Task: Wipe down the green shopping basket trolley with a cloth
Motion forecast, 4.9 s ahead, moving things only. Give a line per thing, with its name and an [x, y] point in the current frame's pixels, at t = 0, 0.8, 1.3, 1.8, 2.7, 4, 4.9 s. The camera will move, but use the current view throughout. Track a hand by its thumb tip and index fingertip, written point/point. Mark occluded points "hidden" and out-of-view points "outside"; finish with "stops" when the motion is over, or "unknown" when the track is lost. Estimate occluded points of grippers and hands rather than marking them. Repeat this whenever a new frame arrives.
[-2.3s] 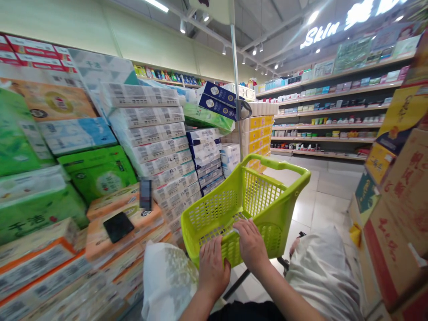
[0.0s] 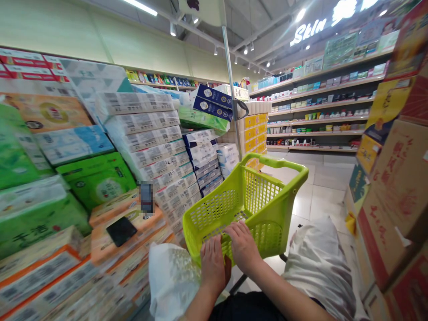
green shopping basket trolley: [243, 208] [251, 207] [258, 209] [255, 208] [251, 208] stops
small white cloth: [237, 227] [246, 221] [246, 223] [246, 223] [243, 219] [267, 211] [242, 222]
left hand: [222, 256]/[220, 237] [226, 255]/[226, 235] [224, 252]/[226, 235] [222, 252]/[224, 235] [240, 248]/[240, 222] [238, 249]/[240, 225] [240, 251]/[240, 226]
right hand: [235, 238]/[224, 231] [252, 228]/[241, 220] [253, 229]/[242, 221] [252, 230]/[241, 223] [250, 227]/[239, 222] [273, 216]/[261, 208] [248, 231]/[236, 226]

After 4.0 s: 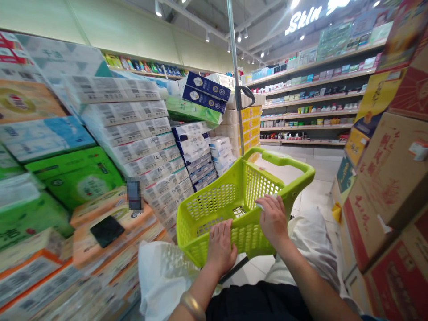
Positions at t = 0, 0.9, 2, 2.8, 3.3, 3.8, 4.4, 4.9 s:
small white cloth: [259, 205] [234, 218] [235, 216] [255, 207] [251, 211] [248, 213] [272, 198] [271, 199]
left hand: [230, 244]/[232, 220] [232, 246]/[232, 222] [231, 247]/[231, 223] [230, 247]/[231, 223] [230, 248]/[231, 223] [229, 248]/[231, 223] [231, 244]/[232, 222] [217, 230]/[220, 219]
right hand: [265, 210]/[253, 203] [240, 226]/[229, 222] [245, 225]/[232, 219] [262, 214]/[250, 207] [257, 217]/[245, 211] [256, 218]/[242, 212] [277, 204]/[266, 197] [277, 205]/[264, 198]

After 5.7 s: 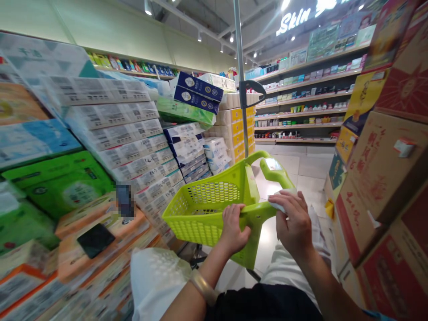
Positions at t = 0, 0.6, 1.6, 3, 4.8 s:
green shopping basket trolley: [231, 209] [234, 212] [238, 202] [226, 198] hidden
small white cloth: [279, 203] [301, 205] [252, 231] [234, 180] [227, 177]
left hand: [245, 228]/[246, 210] [245, 235]/[247, 220] [211, 216]/[219, 213] [222, 199]/[219, 209] unknown
right hand: [283, 208]/[270, 202] [307, 211]/[297, 204] [259, 249]/[244, 244] [233, 179]/[231, 179] [229, 177]/[227, 174]

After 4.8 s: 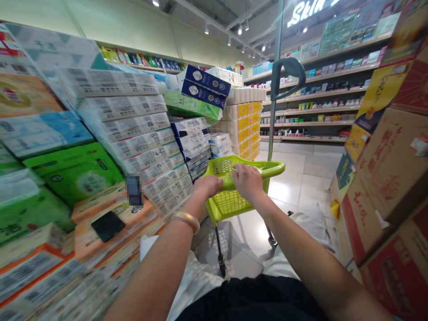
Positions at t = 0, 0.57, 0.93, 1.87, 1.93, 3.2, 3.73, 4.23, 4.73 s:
small white cloth: [233, 171] [238, 168] [230, 172] [226, 168] [226, 167] [229, 170] [239, 173] [244, 175] [233, 177]
right hand: [236, 171]/[233, 169] [239, 168]/[237, 167] [230, 172]/[227, 170] [228, 166]/[222, 168] [228, 165]/[224, 167] [229, 170]/[228, 168] [239, 175]/[234, 171] [245, 176]/[241, 171] [235, 179]/[231, 174]

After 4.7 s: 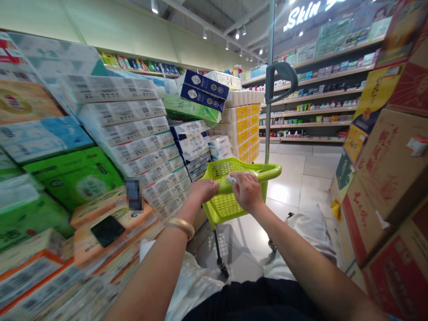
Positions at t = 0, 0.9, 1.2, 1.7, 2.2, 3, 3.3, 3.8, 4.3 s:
green shopping basket trolley: [237, 191] [235, 191] [236, 191] [232, 192] [222, 193] [223, 194] [226, 193] [227, 199] [225, 200]
small white cloth: [232, 179] [225, 180] [230, 179] [257, 175] [230, 190] [247, 187] [244, 183] [231, 183] [226, 189]
left hand: [216, 182]/[212, 191] [214, 183]/[211, 192] [212, 184]/[210, 194] [205, 185]/[201, 198] [209, 184]/[214, 173] [226, 201]/[226, 210] [223, 189]/[226, 170] [220, 194]/[221, 169] [223, 200]/[225, 175]
right hand: [234, 181]/[230, 176] [227, 182]/[222, 177] [232, 180]/[228, 175] [258, 176]/[254, 173] [237, 191]/[231, 190] [249, 186]/[245, 185] [242, 178]/[237, 174] [232, 179]/[231, 176] [227, 198]/[225, 191]

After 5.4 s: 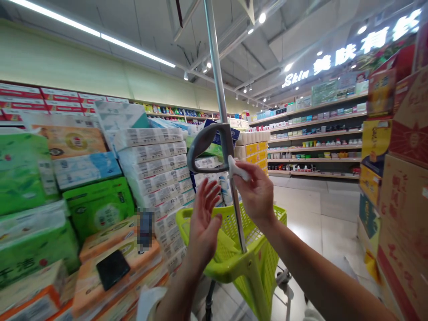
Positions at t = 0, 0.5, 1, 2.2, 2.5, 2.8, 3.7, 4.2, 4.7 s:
green shopping basket trolley: [237, 245] [232, 244] [231, 249] [237, 245] [233, 252] [230, 247] [229, 236] [232, 242] [236, 249]
small white cloth: [236, 169] [184, 162] [218, 122] [233, 179] [228, 210] [227, 237] [226, 240] [237, 248] [227, 253]
left hand: [223, 211]/[207, 182] [209, 188]/[200, 166] [210, 171]/[202, 151] [206, 169]/[203, 158] [198, 170]/[196, 158] [183, 170]/[180, 160] [221, 242]/[218, 219] [224, 249]/[224, 227] [211, 251]/[208, 227]
right hand: [235, 179]/[235, 169] [196, 165]/[176, 161] [225, 128]/[211, 120] [233, 176]/[232, 169] [235, 210]/[228, 201] [232, 239]/[225, 237] [236, 249]/[226, 242] [242, 256]/[233, 250] [235, 261]/[229, 251]

